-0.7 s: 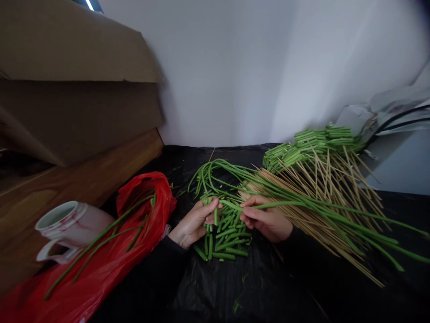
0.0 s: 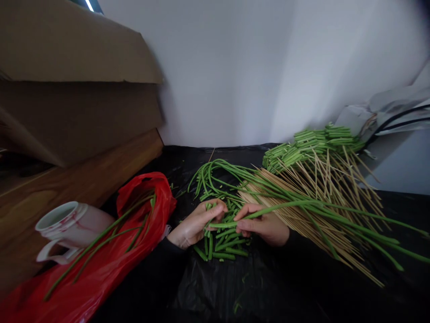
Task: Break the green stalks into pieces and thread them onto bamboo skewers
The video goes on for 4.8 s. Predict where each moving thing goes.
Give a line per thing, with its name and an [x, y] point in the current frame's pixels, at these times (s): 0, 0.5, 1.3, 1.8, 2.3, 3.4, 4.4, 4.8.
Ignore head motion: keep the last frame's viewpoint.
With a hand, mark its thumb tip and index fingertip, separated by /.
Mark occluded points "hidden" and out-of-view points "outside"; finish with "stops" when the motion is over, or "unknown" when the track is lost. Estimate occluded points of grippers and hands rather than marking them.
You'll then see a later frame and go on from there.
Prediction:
long green stalk: [254, 215] [259, 196] [250, 217] [257, 208] [253, 202] [249, 206] [245, 205] [242, 215]
handful of short green stalk pieces: [212, 208] [217, 217] [207, 209] [196, 201] hidden hidden hidden hidden
left hand: [226, 205]/[225, 213] [237, 230]/[233, 230] [218, 199]/[217, 201] [203, 186]/[202, 192] [217, 196]/[222, 200] [234, 224]/[234, 231] [225, 201]/[222, 207] [209, 190]/[211, 195]
right hand: [236, 225]/[236, 221] [248, 202]/[247, 205] [235, 217]/[233, 213] [245, 205]/[244, 208] [250, 200]/[249, 202] [241, 211]/[241, 212] [242, 206]/[243, 205] [236, 217]/[236, 216]

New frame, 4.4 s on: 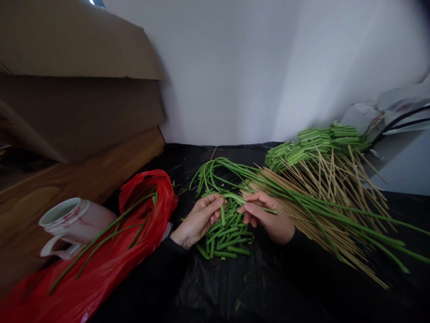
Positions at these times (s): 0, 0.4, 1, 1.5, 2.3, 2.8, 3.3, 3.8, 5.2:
long green stalk: [247, 204] [244, 214] [245, 211] [241, 211] [240, 215] [236, 216] [236, 219] hidden hidden
long curved green stalk: [298, 200] [298, 200] [298, 200] [298, 200] [298, 200] [298, 200] [298, 200] [298, 200] [283, 192]
left hand: [227, 199]/[224, 206] [212, 188]/[213, 193] [238, 225]/[233, 226] [237, 219]/[234, 225] [204, 183]/[205, 190] [239, 219]/[234, 224] [237, 220]/[234, 226] [223, 199]/[225, 201] [229, 204]/[228, 210]
right hand: [245, 204]/[246, 204] [238, 216]/[238, 215] [241, 213]/[241, 212] [246, 204]/[248, 205] [237, 218]/[239, 215] [237, 221]/[234, 224] [237, 224]/[237, 231] [253, 197]/[253, 203] [283, 176]/[285, 181]

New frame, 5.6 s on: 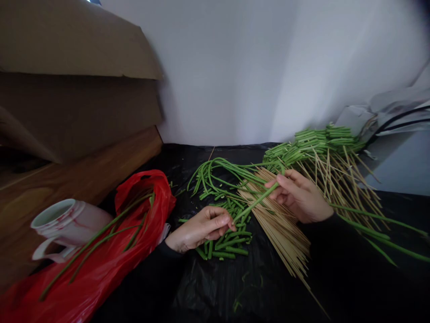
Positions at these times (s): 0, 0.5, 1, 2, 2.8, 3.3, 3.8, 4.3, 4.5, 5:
long curved green stalk: [274, 187] [269, 189] [266, 189] [263, 193] [285, 197] [286, 202] [283, 209] stops
handful of short green stalk pieces: hidden hidden hidden hidden hidden [215, 213] [200, 201] [204, 200] [209, 207] [216, 212]
left hand: [233, 217]/[234, 231] [226, 208]/[228, 216] [197, 182]/[196, 186] [238, 236]/[232, 238] [233, 222]/[229, 229] [223, 199]/[221, 207] [203, 184]/[204, 193] [214, 191]/[219, 195] [228, 206]/[230, 210] [236, 217]/[233, 220]
right hand: [275, 177]/[281, 182] [266, 185]/[269, 184] [251, 196]/[258, 195] [259, 193]/[260, 190] [249, 205]/[245, 204] [249, 204]/[250, 204] [239, 214]/[241, 214] [246, 205]/[248, 210] [244, 208]/[246, 212] [251, 200]/[251, 205]

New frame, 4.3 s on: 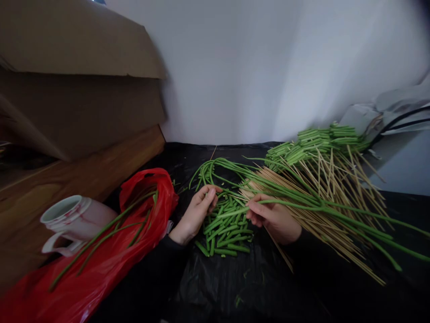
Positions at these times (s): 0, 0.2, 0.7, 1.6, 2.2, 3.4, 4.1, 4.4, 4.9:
long curved green stalk: [286, 204] [284, 204] [283, 204] [282, 213] [278, 210] [277, 200] [268, 214] [266, 211] [266, 208]
handful of short green stalk pieces: [207, 197] [211, 204] [218, 210] [213, 201] [212, 207] [219, 210] [206, 197] [206, 206] [221, 215]
left hand: [216, 189]/[222, 193] [231, 204]/[232, 208] [238, 215]/[235, 218] [224, 195]/[223, 204] [220, 189]/[219, 202] [238, 217]/[234, 220] [217, 187]/[216, 201] [212, 184]/[212, 196] [239, 225]/[235, 229]
right hand: [248, 203]/[250, 208] [246, 206]/[249, 210] [253, 198]/[253, 204] [242, 210]/[244, 209] [242, 207]/[243, 209] [251, 202]/[254, 205] [236, 219]/[240, 218] stops

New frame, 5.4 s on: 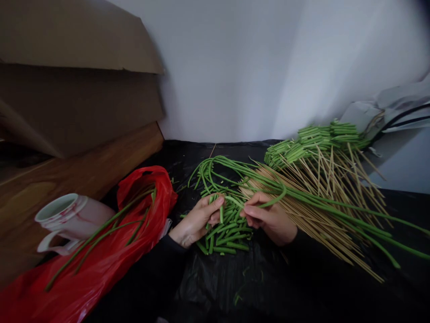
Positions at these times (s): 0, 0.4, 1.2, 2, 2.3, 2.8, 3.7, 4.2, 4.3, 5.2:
long curved green stalk: [267, 204] [261, 210] [265, 200] [261, 197] [261, 204] [259, 206] [257, 207] [263, 202] [259, 208] [257, 206]
handful of short green stalk pieces: [216, 205] [215, 207] [203, 203] [220, 211] [214, 208] [208, 209] [223, 218] [213, 203] [207, 201] [221, 216]
left hand: [228, 199]/[222, 207] [226, 196]/[222, 205] [210, 184]/[211, 192] [241, 221]/[233, 220] [227, 199]/[221, 206] [217, 192]/[214, 202] [242, 234]/[238, 232] [228, 199]/[222, 204] [219, 190]/[214, 199] [241, 229]/[237, 231]
right hand: [244, 208]/[249, 210] [234, 217]/[238, 216] [249, 202]/[256, 210] [257, 195]/[257, 199] [246, 208]/[251, 209] [244, 210]/[247, 211] [243, 217]/[246, 220] [245, 210]/[250, 211] [240, 219]/[244, 219] [241, 219]/[243, 218]

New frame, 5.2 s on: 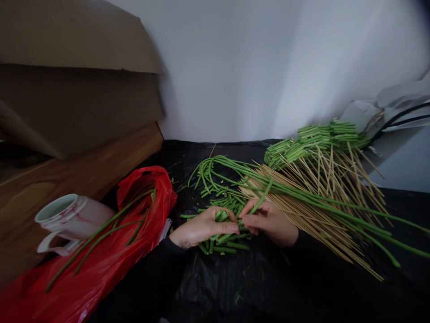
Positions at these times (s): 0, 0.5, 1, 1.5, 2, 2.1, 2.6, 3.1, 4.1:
long curved green stalk: [257, 205] [267, 202] [263, 207] [265, 207] [270, 193] [273, 195] [273, 202] [272, 209] [272, 199]
handful of short green stalk pieces: [221, 216] [214, 205] [200, 202] [219, 213] [218, 210] [216, 208] [213, 205] [211, 203] hidden
left hand: [241, 229]/[237, 231] [228, 199]/[226, 205] [207, 185]/[205, 192] [239, 219]/[237, 222] [237, 214]/[230, 217] [232, 206]/[227, 209] [228, 195]/[220, 204] [222, 190]/[220, 196] [227, 201]/[230, 202]
right hand: [241, 219]/[243, 218] [247, 208]/[248, 205] [241, 216]/[242, 216] [241, 224]/[242, 221] [255, 196]/[256, 200] [253, 199]/[254, 201] [242, 209]/[241, 205] [234, 220]/[233, 217] [246, 204]/[248, 206]

